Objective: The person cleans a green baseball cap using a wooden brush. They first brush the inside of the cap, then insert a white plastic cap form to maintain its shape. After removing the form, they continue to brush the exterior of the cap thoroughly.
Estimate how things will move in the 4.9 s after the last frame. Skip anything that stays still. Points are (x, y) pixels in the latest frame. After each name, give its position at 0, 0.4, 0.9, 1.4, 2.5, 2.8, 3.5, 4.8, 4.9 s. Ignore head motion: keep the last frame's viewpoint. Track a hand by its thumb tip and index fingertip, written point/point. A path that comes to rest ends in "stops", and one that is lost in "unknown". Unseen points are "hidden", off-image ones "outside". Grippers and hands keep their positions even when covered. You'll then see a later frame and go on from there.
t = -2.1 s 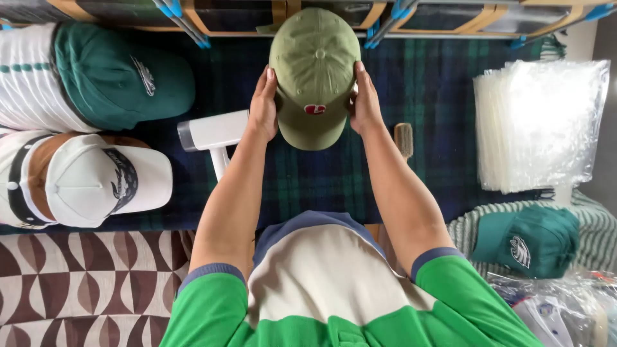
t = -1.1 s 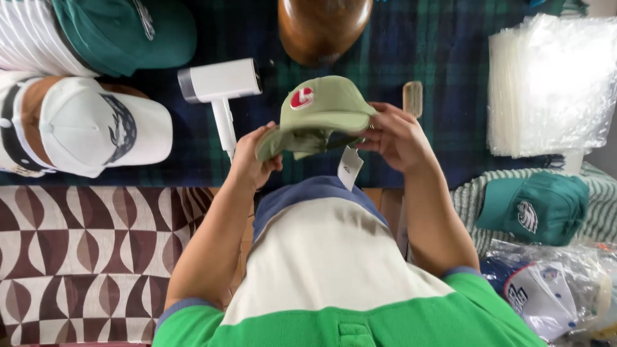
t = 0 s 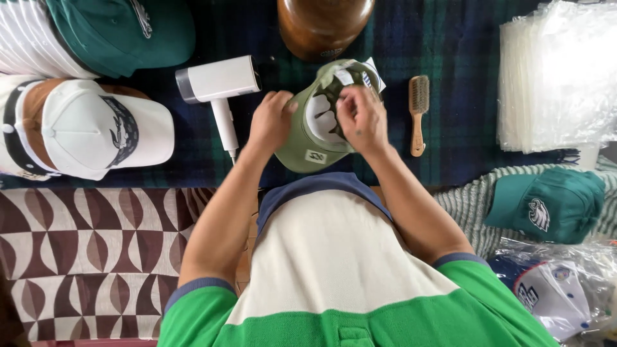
olive green baseball cap: (323, 116) (321, 120) (303, 136) (315, 130) (327, 136) (327, 135) (325, 140) (326, 134) (330, 134)
white cap form insert: (322, 118) (320, 123) (319, 135) (393, 17) (371, 52) stops
wooden brush: (418, 114) (418, 114) (418, 114) (418, 114) (425, 89) (344, 113) (334, 109) (323, 118) (311, 145)
left hand: (296, 104)/(293, 102) (285, 128)/(287, 126) (267, 125)/(268, 123) (275, 132)/(277, 127) (290, 144)/(288, 135) (304, 155)/(298, 135) (299, 157)/(297, 142) stops
right hand: (338, 101)/(341, 94) (317, 109)/(317, 95) (334, 120)/(333, 117) (397, 8)/(394, 1) (427, 119)/(431, 104) (351, 133)/(359, 119) (339, 127)/(345, 121) (327, 134)/(339, 132) (323, 151)/(330, 143)

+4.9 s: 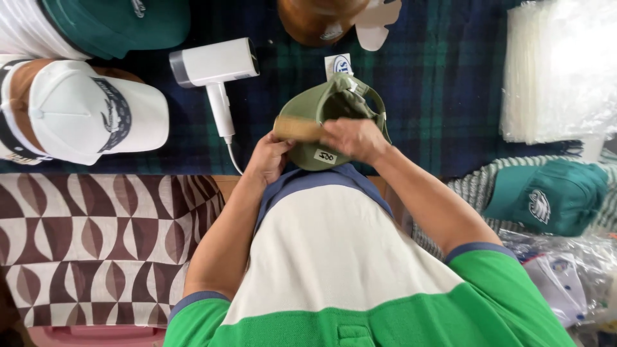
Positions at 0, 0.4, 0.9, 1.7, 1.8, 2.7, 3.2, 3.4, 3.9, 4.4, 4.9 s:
olive green baseball cap: (330, 120) (321, 121) (332, 115) (328, 121) (326, 120) (325, 116) (335, 112) (336, 109) (331, 112) stops
wooden brush: (310, 131) (342, 98) (306, 127) (335, 93) (336, 91) (355, 80) (316, 110) (312, 109) (338, 85) (324, 107) (342, 79)
left hand: (296, 142)/(293, 129) (290, 139)/(287, 127) (295, 138)/(292, 137) (297, 142)/(296, 129) (295, 139)/(294, 127) (295, 131)/(293, 122) (305, 130)/(303, 118) (302, 127)/(301, 116) (303, 132)/(301, 119) (296, 130)/(294, 121) (297, 133)/(292, 121)
right hand: (323, 137)/(330, 130) (346, 110)/(359, 109) (319, 133)/(330, 132) (338, 108)/(351, 109) (341, 108)/(354, 108) (356, 99)/(368, 95) (324, 120)/(336, 114) (323, 121)/(336, 119) (341, 99)/(354, 99) (330, 120)/(342, 121) (342, 96)/(356, 99)

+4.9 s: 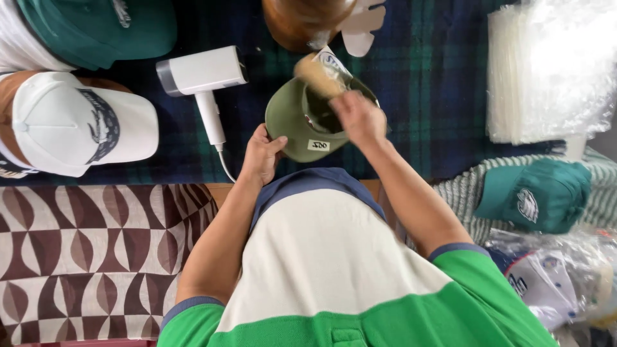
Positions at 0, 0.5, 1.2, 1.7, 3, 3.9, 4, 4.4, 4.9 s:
olive green baseball cap: (318, 116) (308, 101) (307, 97) (304, 90) (313, 100) (310, 133) (309, 131) (310, 101) (312, 112)
wooden brush: (328, 85) (337, 92) (345, 124) (308, 148) (289, 130) (335, 70) (341, 94) (310, 134) (319, 117)
left hand: (287, 139)/(282, 127) (283, 144)/(273, 129) (281, 112)/(284, 117) (273, 109)/(276, 110) (288, 140)/(287, 131) (279, 158)/(287, 149) (279, 156)/(286, 151) (285, 144)/(284, 134) (286, 143)/(280, 134)
right hand: (330, 101)/(344, 103) (342, 113)/(351, 113) (348, 142)/(355, 142) (311, 164)/(322, 159) (295, 147)/(303, 139) (345, 86)/(347, 71) (349, 104)/(353, 90) (315, 146)/(322, 144) (325, 127)/(324, 125)

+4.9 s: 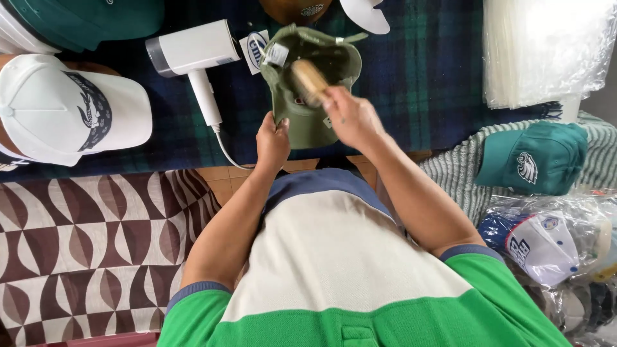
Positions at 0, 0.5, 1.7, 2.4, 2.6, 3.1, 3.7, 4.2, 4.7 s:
olive green baseball cap: (309, 85) (304, 78) (297, 67) (296, 69) (293, 68) (291, 69) (292, 64) (298, 61) (300, 65)
wooden brush: (318, 89) (336, 90) (307, 96) (321, 113) (324, 116) (359, 88) (355, 85) (323, 122) (295, 92)
left hand: (285, 118)/(278, 111) (277, 116)/(277, 108) (270, 107)/(272, 101) (271, 94)/(268, 79) (272, 96)/(269, 78) (270, 97)/(264, 79) (274, 89)/(269, 73) (277, 88)/(273, 73) (283, 107)/(280, 95)
right hand: (325, 98)/(323, 98) (342, 104)/(350, 106) (318, 116)/(318, 104) (337, 129)/(336, 122) (337, 129)/(339, 123) (364, 110)/(369, 99) (360, 105)/(364, 93) (338, 129)/(337, 116) (307, 111)/(308, 99)

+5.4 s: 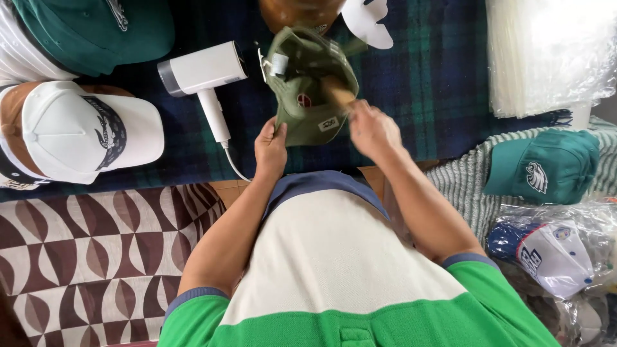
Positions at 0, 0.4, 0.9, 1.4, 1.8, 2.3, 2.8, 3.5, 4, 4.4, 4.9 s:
olive green baseball cap: (311, 87) (316, 101) (311, 98) (312, 107) (314, 108) (311, 97) (321, 102) (297, 98) (302, 94) (295, 78) (304, 79)
wooden brush: (341, 97) (343, 88) (316, 116) (341, 99) (343, 93) (320, 121) (350, 92) (344, 111) (325, 28) (331, 26) (315, 114)
left hand: (284, 124)/(285, 114) (284, 130)/(288, 122) (282, 130)/(284, 125) (299, 116)/(274, 111) (292, 135)/(290, 130) (292, 127)/(292, 123) (288, 122)/(289, 120) (278, 78)/(268, 81) (300, 61)/(287, 61) (271, 88)/(271, 78) (263, 90)/(271, 83)
right hand: (351, 117)/(354, 111) (345, 104)/(350, 100) (326, 132)/(331, 126) (347, 117)/(350, 106) (346, 108)/(350, 96) (322, 131)/(325, 123) (346, 117)/(347, 113) (351, 124)/(355, 124) (329, 57)/(325, 50) (330, 44)/(339, 40) (322, 130)/(322, 126)

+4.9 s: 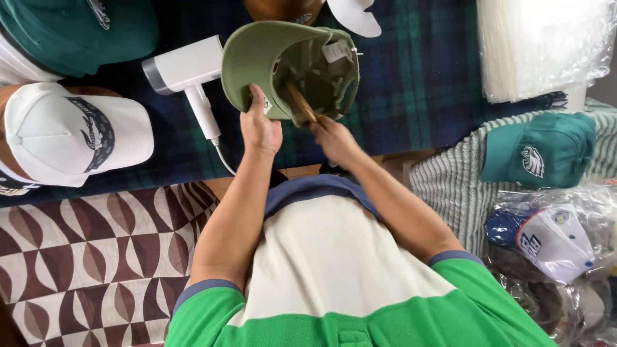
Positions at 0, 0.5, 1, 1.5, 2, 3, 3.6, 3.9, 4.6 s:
olive green baseball cap: (291, 72) (285, 59) (287, 68) (289, 66) (289, 63) (280, 64) (286, 67) (296, 65) (287, 65)
wooden brush: (305, 108) (324, 97) (314, 102) (333, 87) (311, 105) (317, 106) (317, 115) (310, 91) (328, 109)
left hand: (250, 85)/(258, 77) (247, 76)/(257, 70) (252, 83)/(262, 77) (248, 82)/(259, 73) (249, 78)/(261, 71) (236, 83)/(254, 74) (249, 80)/(259, 76) (260, 82)/(270, 75) (252, 81)/(263, 79)
right hand: (312, 125)/(313, 120) (330, 122)/(334, 104) (321, 116)/(319, 107) (338, 113)/(341, 99) (321, 126)/(321, 111) (325, 124)/(331, 121) (321, 134)/(333, 127) (317, 109)/(323, 106) (336, 125)/(340, 118)

